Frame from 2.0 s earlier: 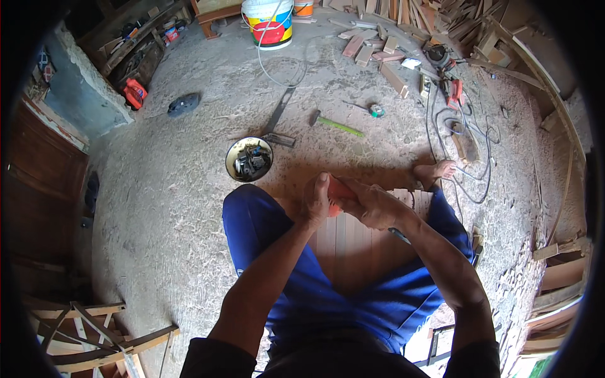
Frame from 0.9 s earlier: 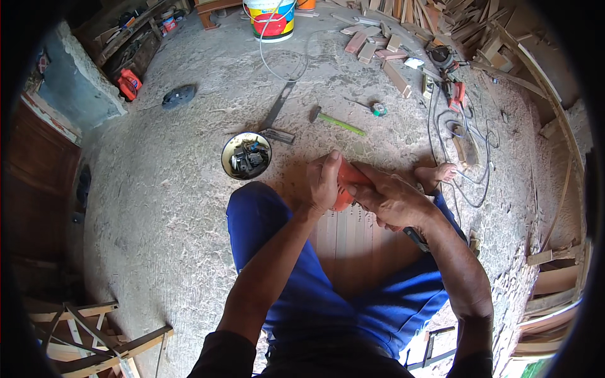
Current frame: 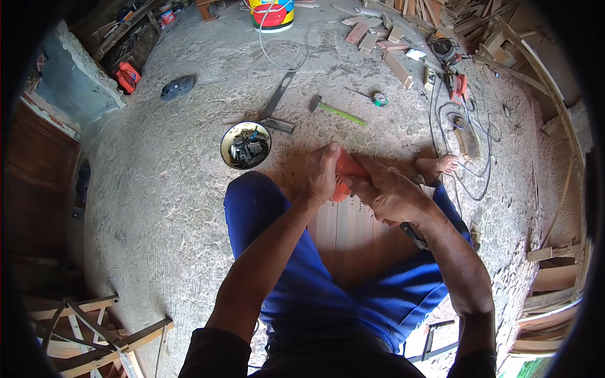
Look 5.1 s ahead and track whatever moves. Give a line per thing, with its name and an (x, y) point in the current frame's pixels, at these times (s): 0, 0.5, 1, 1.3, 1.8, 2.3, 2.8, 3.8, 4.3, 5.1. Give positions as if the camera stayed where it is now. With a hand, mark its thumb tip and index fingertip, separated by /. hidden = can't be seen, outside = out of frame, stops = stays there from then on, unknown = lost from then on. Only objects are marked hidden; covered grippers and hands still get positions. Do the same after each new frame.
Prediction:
orange electric drill: (349, 171) (347, 175) (344, 180) (345, 183) (345, 180) (353, 164) (352, 164) (349, 166) (348, 171) (346, 178)
left hand: (332, 144)/(340, 161) (330, 149)/(337, 167) (332, 160)/(337, 173) (329, 157)/(341, 175) (328, 154)/(339, 172) (338, 135)/(345, 156) (338, 137)/(346, 158) (336, 138)/(342, 158) (332, 146)/(339, 162) (331, 153)/(340, 171)

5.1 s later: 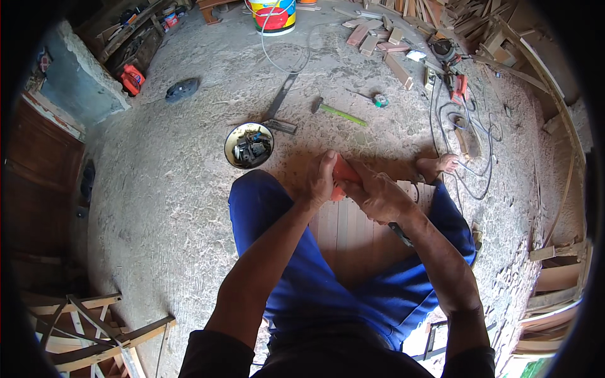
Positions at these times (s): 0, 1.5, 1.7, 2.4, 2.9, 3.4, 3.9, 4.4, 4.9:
orange electric drill: (345, 176) (351, 158) (351, 160) (351, 159) (347, 157) (350, 161) (352, 160) (345, 164) (345, 169)
left hand: (331, 152)/(340, 169) (336, 129)/(342, 153) (336, 133)/(341, 154) (336, 132)/(339, 152) (331, 131)/(342, 152) (336, 135)/(344, 155) (339, 134)/(344, 156) (329, 141)/(339, 159) (333, 148)/(339, 162)
right hand: (345, 184)/(348, 162) (352, 168)/(355, 149) (352, 170)/(354, 152) (351, 168)/(352, 147) (350, 166)/(347, 141) (353, 172)/(350, 143) (353, 168)/(353, 142) (346, 173)/(347, 147) (345, 175)/(348, 151)

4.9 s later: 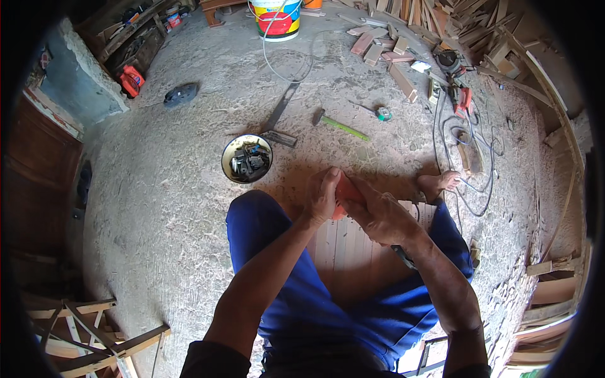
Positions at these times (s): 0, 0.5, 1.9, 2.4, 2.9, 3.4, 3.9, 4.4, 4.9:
orange electric drill: (347, 193) (346, 195) (357, 185) (352, 180) (353, 186) (347, 182) (345, 193) stops
left hand: (335, 171)/(340, 183) (334, 170)/(340, 185) (344, 155)/(351, 176) (339, 152)/(345, 174) (341, 158)/(345, 174) (335, 157)/(339, 172) (331, 167)/(338, 183) stops
right hand: (347, 202)/(351, 175) (348, 203)/(349, 182) (355, 198)/(362, 168) (351, 193)/(358, 171) (353, 198)/(359, 172) (345, 192)/(352, 173) (345, 203)/(350, 183) stops

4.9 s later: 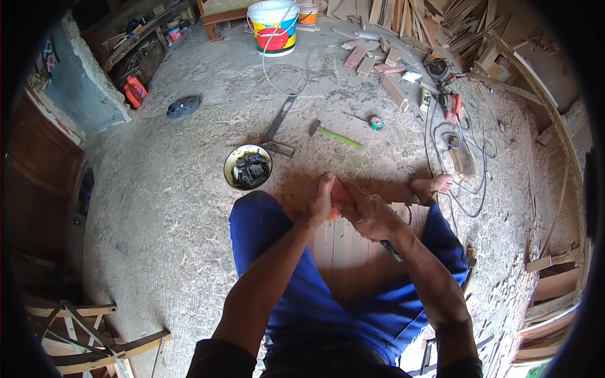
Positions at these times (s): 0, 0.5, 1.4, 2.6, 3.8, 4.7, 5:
orange electric drill: (342, 197) (356, 178) (352, 180) (349, 178) (346, 180) (345, 191) (346, 192)
left hand: (329, 174)/(337, 189) (342, 150)/(347, 172) (338, 152)/(342, 175) (336, 152)/(341, 173) (333, 155)/(337, 173) (334, 169)/(339, 182) (335, 171)/(340, 184)
right hand: (342, 206)/(346, 180) (354, 192)/(360, 165) (350, 188)/(354, 164) (348, 186)/(354, 170) (344, 188)/(348, 174) (344, 199)/(349, 177) (345, 200)/(348, 178)

